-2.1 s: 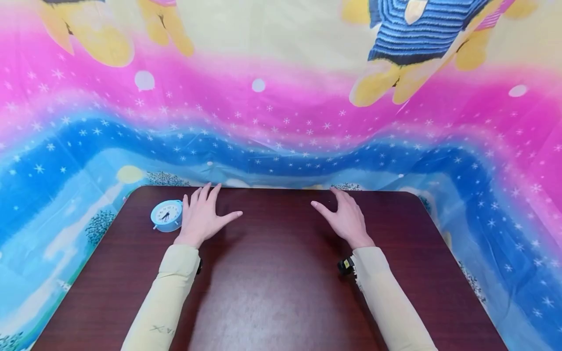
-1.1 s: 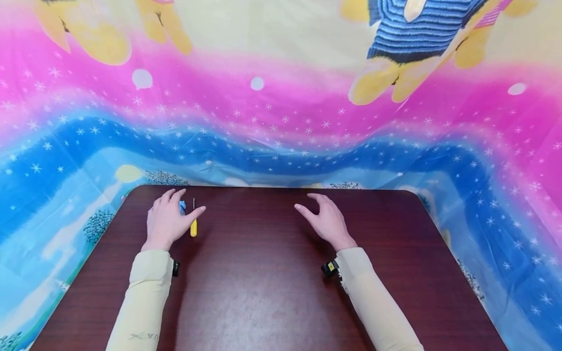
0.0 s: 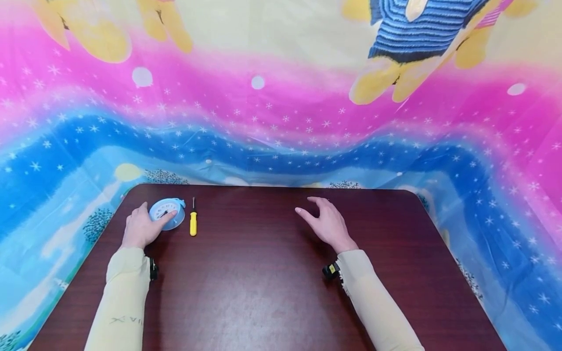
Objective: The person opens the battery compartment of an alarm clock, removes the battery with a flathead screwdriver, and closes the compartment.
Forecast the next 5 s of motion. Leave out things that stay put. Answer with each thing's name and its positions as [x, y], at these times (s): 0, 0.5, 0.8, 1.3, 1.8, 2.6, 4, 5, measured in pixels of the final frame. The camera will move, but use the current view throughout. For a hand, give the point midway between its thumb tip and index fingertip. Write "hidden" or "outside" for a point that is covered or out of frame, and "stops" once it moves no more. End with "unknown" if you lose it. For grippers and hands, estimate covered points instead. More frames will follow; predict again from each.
light blue twin-bell alarm clock: [167, 214] [167, 213] [167, 212] [166, 210] [168, 213] [173, 204] [216, 196] [246, 201]
left hand: [160, 208] [165, 213] [165, 212] [163, 209] [158, 206] [162, 198] [206, 189] [235, 195]

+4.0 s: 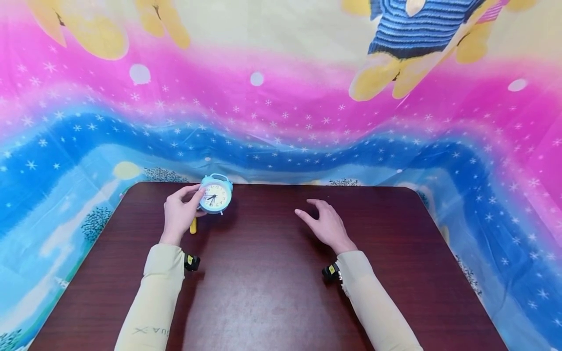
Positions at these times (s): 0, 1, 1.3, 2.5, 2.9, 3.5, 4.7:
light blue twin-bell alarm clock: [215, 194] [245, 199] [257, 203] [280, 211] stops
left hand: [205, 187] [235, 193] [247, 197] [269, 201] [272, 206] stops

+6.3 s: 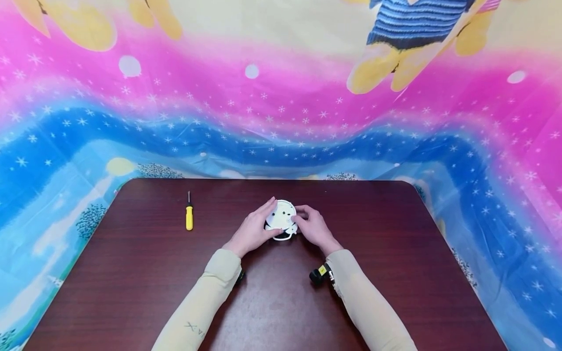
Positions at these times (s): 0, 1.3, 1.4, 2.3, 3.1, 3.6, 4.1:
left hand: [283, 216] [284, 210] [284, 208] stops
right hand: [295, 213] [297, 206] [297, 205] [286, 198] stops

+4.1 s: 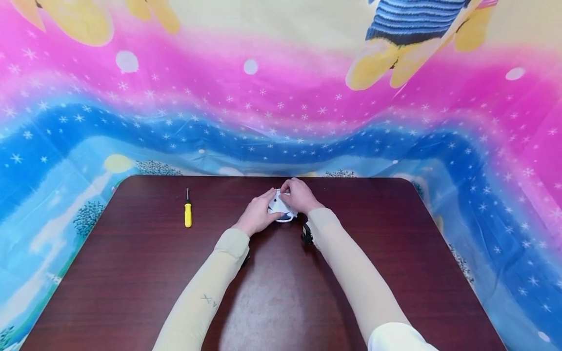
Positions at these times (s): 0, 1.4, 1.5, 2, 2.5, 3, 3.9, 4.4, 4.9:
small white battery cover: [281, 193] [280, 193] [280, 193] [280, 193] [289, 190] [300, 185] [311, 186] [320, 193] [325, 201]
right hand: [284, 194] [284, 195] [285, 195] [285, 194] [294, 190] [304, 185] [316, 185] [324, 191] [330, 201]

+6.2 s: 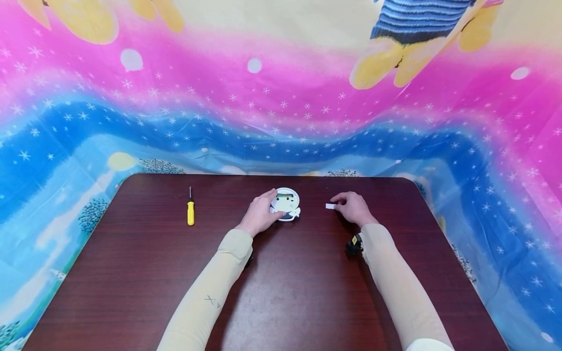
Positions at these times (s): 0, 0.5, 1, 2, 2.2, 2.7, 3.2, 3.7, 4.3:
right hand: [337, 204] [334, 195] [329, 188] [306, 189] [303, 192] unknown

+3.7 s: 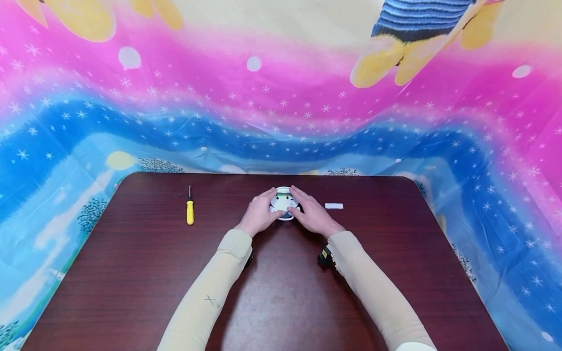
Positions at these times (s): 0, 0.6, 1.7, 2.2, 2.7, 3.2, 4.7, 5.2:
yellow-handled screwdriver: [190, 206] [190, 206] [190, 206] [190, 206] [190, 206] [190, 206] [189, 191] [193, 187]

